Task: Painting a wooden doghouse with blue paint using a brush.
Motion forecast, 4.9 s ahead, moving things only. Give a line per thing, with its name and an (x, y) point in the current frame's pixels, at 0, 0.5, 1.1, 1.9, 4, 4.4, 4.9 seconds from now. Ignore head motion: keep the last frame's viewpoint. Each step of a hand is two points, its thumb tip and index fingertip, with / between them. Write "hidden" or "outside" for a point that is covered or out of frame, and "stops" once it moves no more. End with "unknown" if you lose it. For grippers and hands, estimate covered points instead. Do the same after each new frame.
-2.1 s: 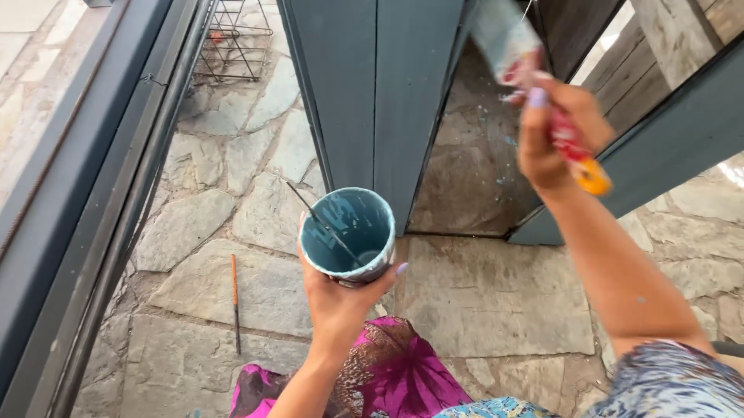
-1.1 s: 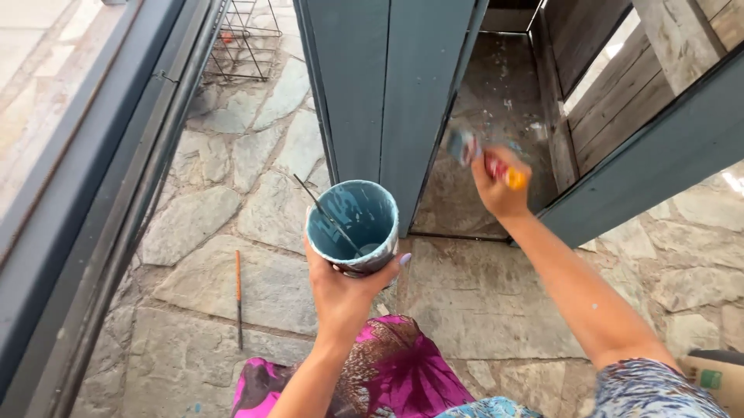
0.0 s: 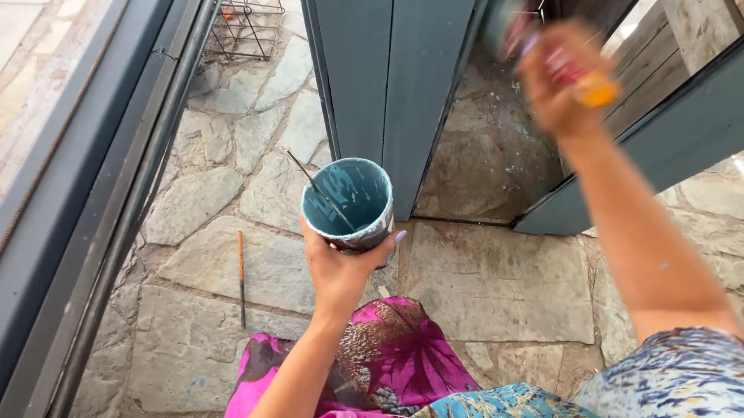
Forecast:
cup of blue paint: (348, 204) (343, 197) (349, 197) (346, 202) (441, 281) (459, 280) (454, 270)
wide paintbrush with red and orange handle: (546, 56) (526, 164) (497, 147) (455, 177) (584, 278) (509, 270) (489, 265)
left hand: (398, 236)/(324, 192) (393, 229)/(318, 186) (395, 232)/(296, 177) (392, 235)/(301, 186) (444, 292)/(384, 226) (463, 291)/(399, 223) (461, 294)/(390, 224)
right hand: (527, 58)/(527, 59) (514, 179)/(526, 159) (503, 154)/(508, 147) (458, 180)/(451, 178) (691, 281)/(615, 271) (554, 276)/(486, 271) (539, 253)/(487, 257)

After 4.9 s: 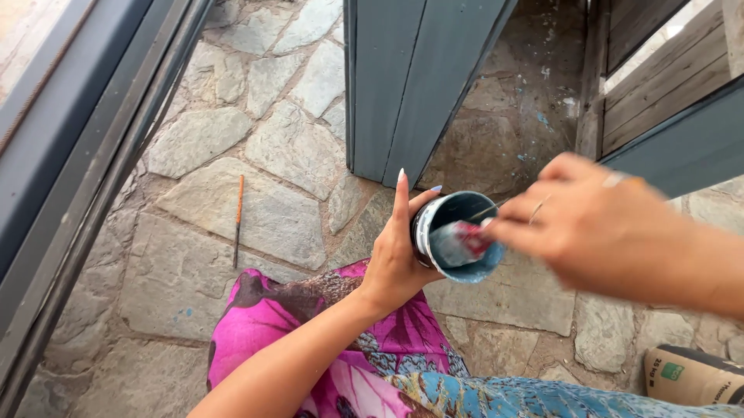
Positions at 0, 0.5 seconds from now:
cup of blue paint: (457, 236) (434, 210)
wide paintbrush with red and orange handle: (494, 235) (582, 184)
left hand: (459, 262)/(400, 179) (456, 255)/(376, 170)
right hand: (547, 230)/(494, 226) (601, 215)/(585, 172)

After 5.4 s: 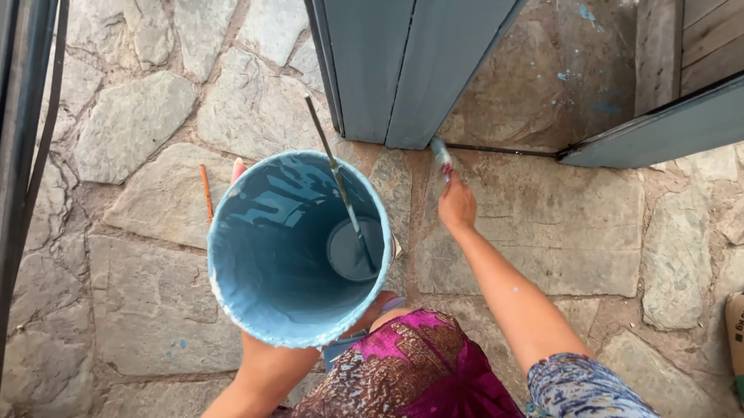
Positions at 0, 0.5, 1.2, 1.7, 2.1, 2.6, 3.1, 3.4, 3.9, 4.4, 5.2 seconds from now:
cup of blue paint: hidden hidden (320, 226) (473, 153) (575, 192) (602, 186) (608, 149) (623, 149) (613, 125) (581, 120) (550, 118)
wide paintbrush with red and orange handle: (445, 170) (447, 158) (452, 158) outside outside outside outside (676, 178) (668, 152) outside hidden
right hand: (448, 183)/(449, 172) (450, 174)/(449, 165) (460, 170)/(455, 160) outside outside outside outside outside/(703, 176) outside/(698, 172) outside unknown

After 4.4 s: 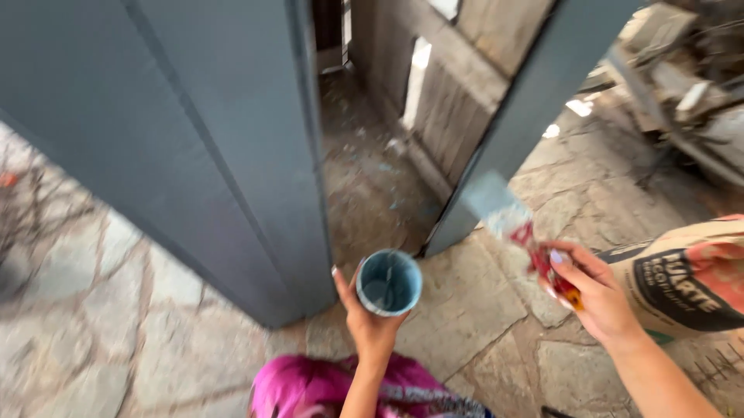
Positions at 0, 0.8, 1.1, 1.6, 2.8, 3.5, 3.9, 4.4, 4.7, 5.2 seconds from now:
wide paintbrush with red and orange handle: (529, 242) outside outside (567, 86) (701, 50) (619, 3) (582, 26) (586, 73) (507, 180) (525, 148)
right hand: (554, 260)/(540, 243) outside outside (581, 120)/(569, 78) (738, 74)/(664, 41) (607, 32)/(611, 10) (563, 56)/(582, 49) (568, 89)/(570, 76) (503, 187)/(512, 191) (517, 163)/(520, 155)

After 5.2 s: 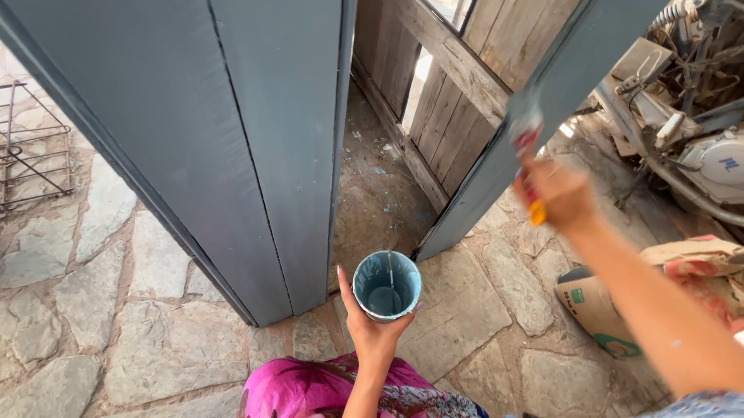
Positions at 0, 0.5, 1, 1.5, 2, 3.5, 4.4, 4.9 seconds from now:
cup of blue paint: (386, 286) (385, 289) (385, 288) (379, 292) (372, 296) (352, 318) (344, 324) (342, 316)
wide paintbrush with red and orange handle: (528, 157) (541, 156) (504, 175) (495, 198) (438, 252) (441, 256) (415, 277) (426, 267)
left hand: (416, 307)/(336, 270) (414, 309)/(334, 274) (414, 308)/(336, 275) (410, 311)/(329, 278) (406, 315)/(325, 283) (388, 325)/(308, 307) (382, 328)/(301, 311) (379, 324)/(302, 305)
right hand: (520, 171)/(523, 164) (527, 169)/(528, 183) (487, 194)/(494, 186) (490, 212)/(490, 202) (435, 260)/(434, 253) (433, 270)/(436, 261) (409, 286)/(413, 282) (421, 273)/(423, 266)

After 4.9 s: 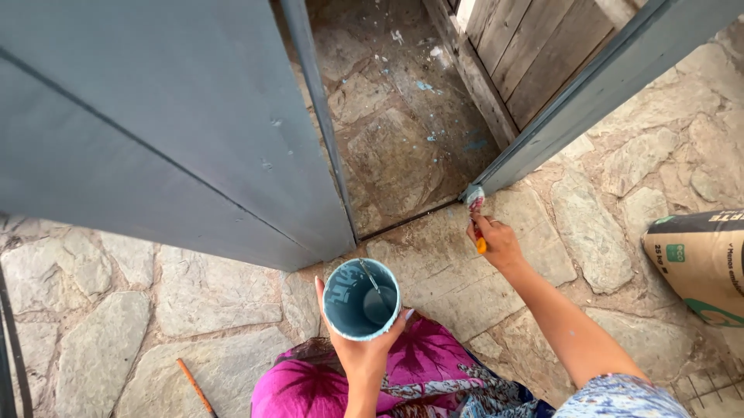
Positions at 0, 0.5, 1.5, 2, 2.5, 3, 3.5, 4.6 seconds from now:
cup of blue paint: (362, 300) (364, 305) (391, 283) (414, 299) (437, 315) (454, 322) (505, 339) outside
wide paintbrush with red and orange handle: (477, 217) (481, 201) (595, 154) hidden hidden (604, 269) (689, 289) outside
left hand: (407, 314)/(315, 282) (410, 326)/(317, 285) (433, 313)/(346, 261) unknown
right hand: (469, 225)/(472, 216) (473, 211)/(480, 206) (588, 172)/(584, 149) unknown

